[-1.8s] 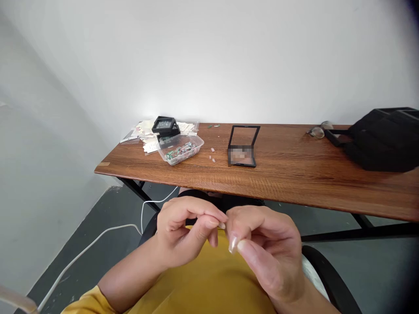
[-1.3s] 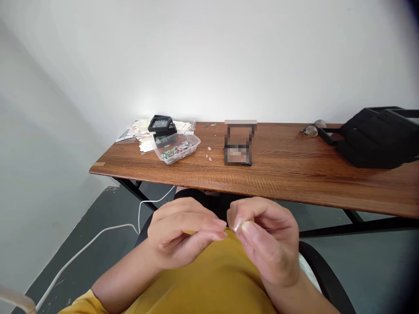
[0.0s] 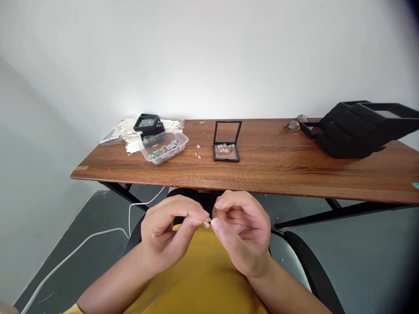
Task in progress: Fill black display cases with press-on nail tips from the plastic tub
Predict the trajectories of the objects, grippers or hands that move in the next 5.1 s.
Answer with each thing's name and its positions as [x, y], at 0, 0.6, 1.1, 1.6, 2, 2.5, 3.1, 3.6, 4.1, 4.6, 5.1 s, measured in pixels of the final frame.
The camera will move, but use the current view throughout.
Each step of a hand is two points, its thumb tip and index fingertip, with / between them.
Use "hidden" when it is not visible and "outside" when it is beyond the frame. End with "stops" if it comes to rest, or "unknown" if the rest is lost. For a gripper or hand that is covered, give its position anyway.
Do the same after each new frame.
pale glittery press-on nail tip: [207, 224] [213, 224] [215, 227] [213, 221] [211, 211] [224, 172] [230, 152] [232, 154] [230, 152] stops
left hand: [202, 217]/[205, 219] [211, 221]/[214, 222] [215, 226]/[219, 222] [216, 223]/[225, 215] [210, 210]/[217, 208] [200, 204]/[204, 188] [211, 243]/[214, 246] [207, 242]/[211, 245] [208, 251]/[212, 253] [205, 254]/[213, 249] [206, 251]/[209, 248]
right hand: [210, 218]/[214, 214] [217, 226]/[212, 216] [215, 231]/[211, 219] [214, 226]/[212, 217] [213, 211]/[209, 207] [225, 190]/[222, 190] [233, 153]/[233, 155] [235, 154]/[234, 156] [233, 153]/[233, 153] [231, 152]/[230, 151] [231, 153]/[230, 154]

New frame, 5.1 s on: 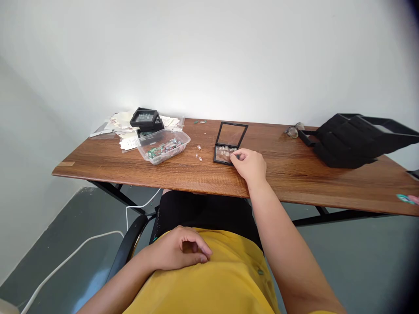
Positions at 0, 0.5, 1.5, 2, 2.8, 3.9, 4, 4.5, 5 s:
pale press-on nail tip: hidden hidden [222, 191] [221, 192] [242, 169] [240, 153] [240, 153] stops
left hand: [207, 261]/[210, 258] [206, 231]/[218, 224] [221, 187]/[214, 180] [221, 186]/[213, 177] [216, 175]/[214, 171] [222, 177]/[227, 161] [222, 177]/[228, 163] [221, 179]/[230, 160] [221, 178]/[226, 164]
right hand: [233, 156]/[231, 157] [239, 153]/[234, 155] [224, 194]/[220, 190] [222, 194]/[219, 188] [242, 172]/[238, 168] [242, 157]/[240, 159] [242, 157]/[240, 158] [241, 156]/[237, 156] [240, 157]/[238, 155]

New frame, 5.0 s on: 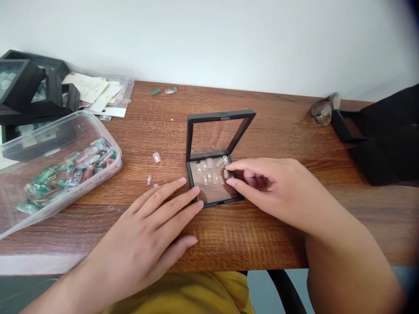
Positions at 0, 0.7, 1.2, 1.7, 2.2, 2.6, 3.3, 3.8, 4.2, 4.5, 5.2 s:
black display case with pale nail tips: [215, 161] [215, 161] [228, 175] [206, 180] [202, 189] [203, 234] hidden outside outside hidden hidden
pale press-on nail tip: [226, 174] [235, 171] hidden hidden hidden hidden hidden hidden hidden hidden hidden
left hand: [191, 238]/[203, 204] [185, 235]/[202, 204] [179, 232]/[204, 216] [179, 216]/[181, 190] [188, 224]/[198, 207] [184, 262]/[202, 249] unknown
right hand: [231, 180]/[227, 174] [259, 140]/[247, 128] [277, 139]/[260, 131] [233, 203]/[231, 212] [219, 213]/[213, 217] unknown

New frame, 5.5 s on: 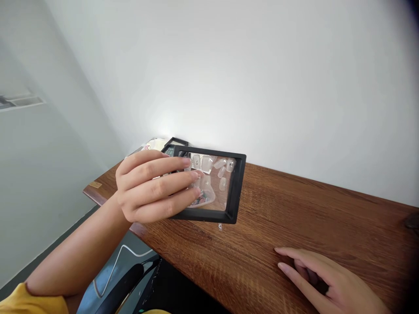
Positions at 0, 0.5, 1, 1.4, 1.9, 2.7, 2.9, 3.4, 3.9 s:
black display case with pale nail tips: [205, 185] [176, 152] [175, 153] [178, 149] stops
left hand: [187, 183]/[192, 192] [164, 153]/[174, 150] [165, 157]/[176, 150] [177, 157]/[180, 151] [236, 249]/[245, 234] [272, 284]/[279, 254] [267, 284]/[272, 255] [263, 276]/[269, 246] [255, 251]/[252, 221]
right hand: [281, 264]/[276, 252] [281, 265]/[277, 254] [282, 266]/[277, 253] [283, 267]/[277, 255] [284, 266]/[277, 255] [292, 245]/[286, 244] [289, 241]/[290, 240] [295, 239]/[295, 231] [303, 235]/[305, 227]

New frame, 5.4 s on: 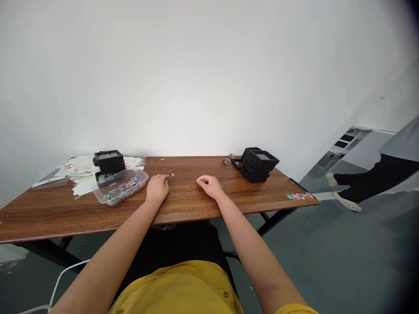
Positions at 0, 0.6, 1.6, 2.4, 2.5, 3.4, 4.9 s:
empty black display case: [263, 158] [261, 159] [238, 153] [178, 185] [179, 185] [190, 184] [185, 179]
left hand: [172, 181]/[169, 177] [173, 179]/[171, 175] [175, 178]/[173, 172] [183, 192]/[179, 167] [182, 192]/[180, 168] [190, 200]/[187, 185] [183, 187]/[182, 185]
right hand: [195, 181]/[196, 178] [250, 154]/[255, 151] [246, 162]/[244, 161] [180, 189]/[180, 190] [179, 189]/[179, 190] [190, 177]/[186, 178] [185, 183]/[184, 184]

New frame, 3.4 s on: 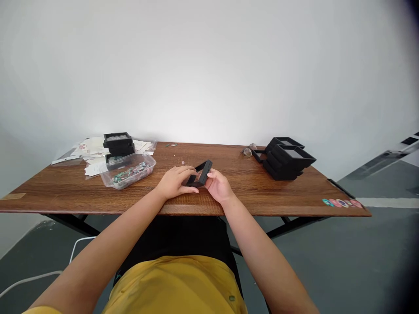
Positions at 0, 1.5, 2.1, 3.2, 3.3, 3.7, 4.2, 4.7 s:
empty black display case: [200, 174] [194, 169] [193, 169] [192, 169] [193, 169] [191, 168] [193, 167] [196, 168]
left hand: [199, 193]/[197, 175] [192, 177]/[192, 174] [191, 179]/[190, 178] [191, 177]/[190, 175] [191, 177]/[190, 175] [191, 178]/[190, 176] [188, 172]/[188, 170] [185, 168]/[186, 165]
right hand: [200, 167]/[196, 168] [195, 173]/[193, 173] [192, 175]/[192, 175] [190, 177]/[192, 176] [190, 177]/[192, 176] [189, 177]/[192, 177] [193, 173]/[196, 173] [207, 166]/[210, 163]

